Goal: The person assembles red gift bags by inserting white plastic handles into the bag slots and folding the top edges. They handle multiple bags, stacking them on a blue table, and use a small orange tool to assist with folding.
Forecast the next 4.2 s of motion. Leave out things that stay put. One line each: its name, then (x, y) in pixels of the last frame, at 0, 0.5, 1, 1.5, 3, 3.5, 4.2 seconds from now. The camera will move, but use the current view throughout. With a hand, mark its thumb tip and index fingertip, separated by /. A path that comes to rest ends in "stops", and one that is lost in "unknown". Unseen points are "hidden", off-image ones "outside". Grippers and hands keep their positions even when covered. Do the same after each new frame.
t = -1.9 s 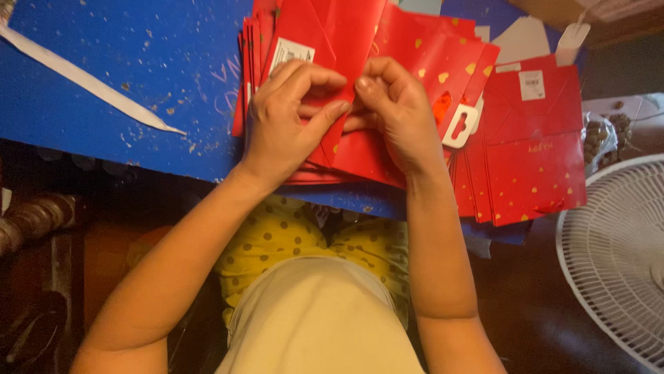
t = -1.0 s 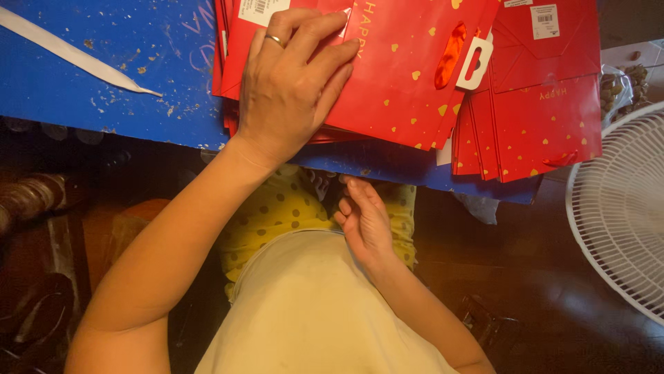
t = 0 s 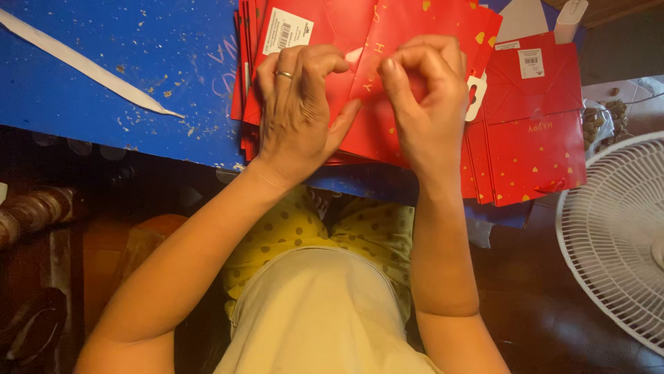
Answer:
red gift bag with gold hearts: (371, 75) (369, 70) (366, 72) (367, 72) (364, 66) (352, 59) (392, 62)
left hand: (354, 100)/(336, 64) (358, 104)/(344, 66) (356, 102)/(340, 68) (355, 102)/(337, 66) (354, 97)/(350, 59) (342, 96)/(349, 53) (347, 133)/(353, 142)
right hand: (383, 61)/(389, 68) (366, 54)/(376, 61) (363, 53)/(374, 60) (363, 53)/(374, 62) (364, 65)/(382, 51) (347, 116)/(370, 69) (440, 134)/(443, 112)

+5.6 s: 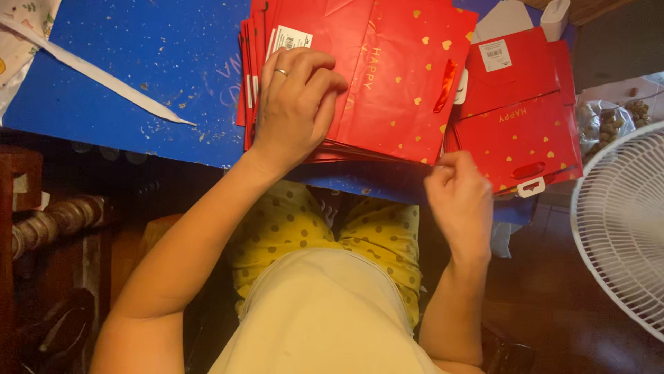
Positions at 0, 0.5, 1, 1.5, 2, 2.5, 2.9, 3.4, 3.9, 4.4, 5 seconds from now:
left hand: (334, 89)/(335, 86) (336, 89)/(336, 86) (337, 91)/(338, 86) (334, 90)/(327, 71) (345, 101)/(330, 75) (345, 100)/(334, 79) (344, 99)/(334, 82) (343, 100)/(334, 87) (342, 102)/(338, 83) (359, 106)/(360, 65) (364, 112)/(352, 93)
right hand: (443, 167)/(443, 163) (334, 205)/(335, 200) (340, 198)/(338, 200) (382, 167)/(390, 177) (367, 65)/(375, 73) (364, 67)/(377, 74) (357, 66)/(382, 69) (363, 74)/(386, 74) (358, 74)/(379, 75) (405, 26)/(413, 12) (432, 28)/(446, 29)

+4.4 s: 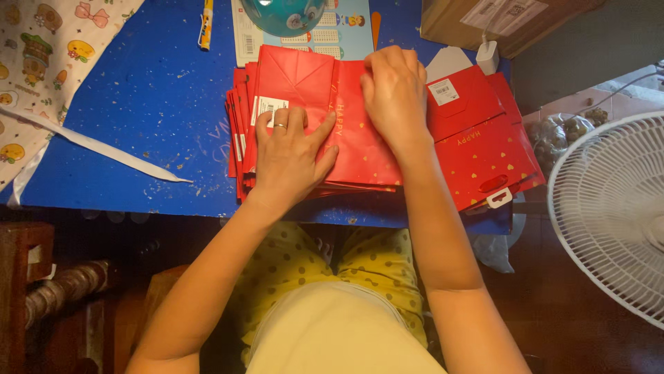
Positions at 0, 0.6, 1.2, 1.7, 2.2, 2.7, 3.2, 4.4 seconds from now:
red gift bag with gold hearts: (337, 119) (339, 119) (451, 122) (473, 136) stops
red gift bag with gold hearts: hidden (262, 81) (262, 81) (329, 120) (332, 121) (332, 121) (329, 118) (328, 117)
left hand: (335, 147)/(330, 114) (339, 151)/(326, 137) (338, 149)/(335, 139) (336, 156)/(332, 145) (337, 162)/(332, 144) (335, 164)/(329, 145) (336, 162)/(303, 125) (324, 154)/(315, 122)
right hand: (364, 78)/(369, 67) (385, 78)/(397, 77) (532, 125)/(531, 122) (445, 131)/(446, 129) (294, 236)/(293, 229) (332, 197)/(335, 197) (328, 119)/(330, 114) (325, 135)/(325, 122)

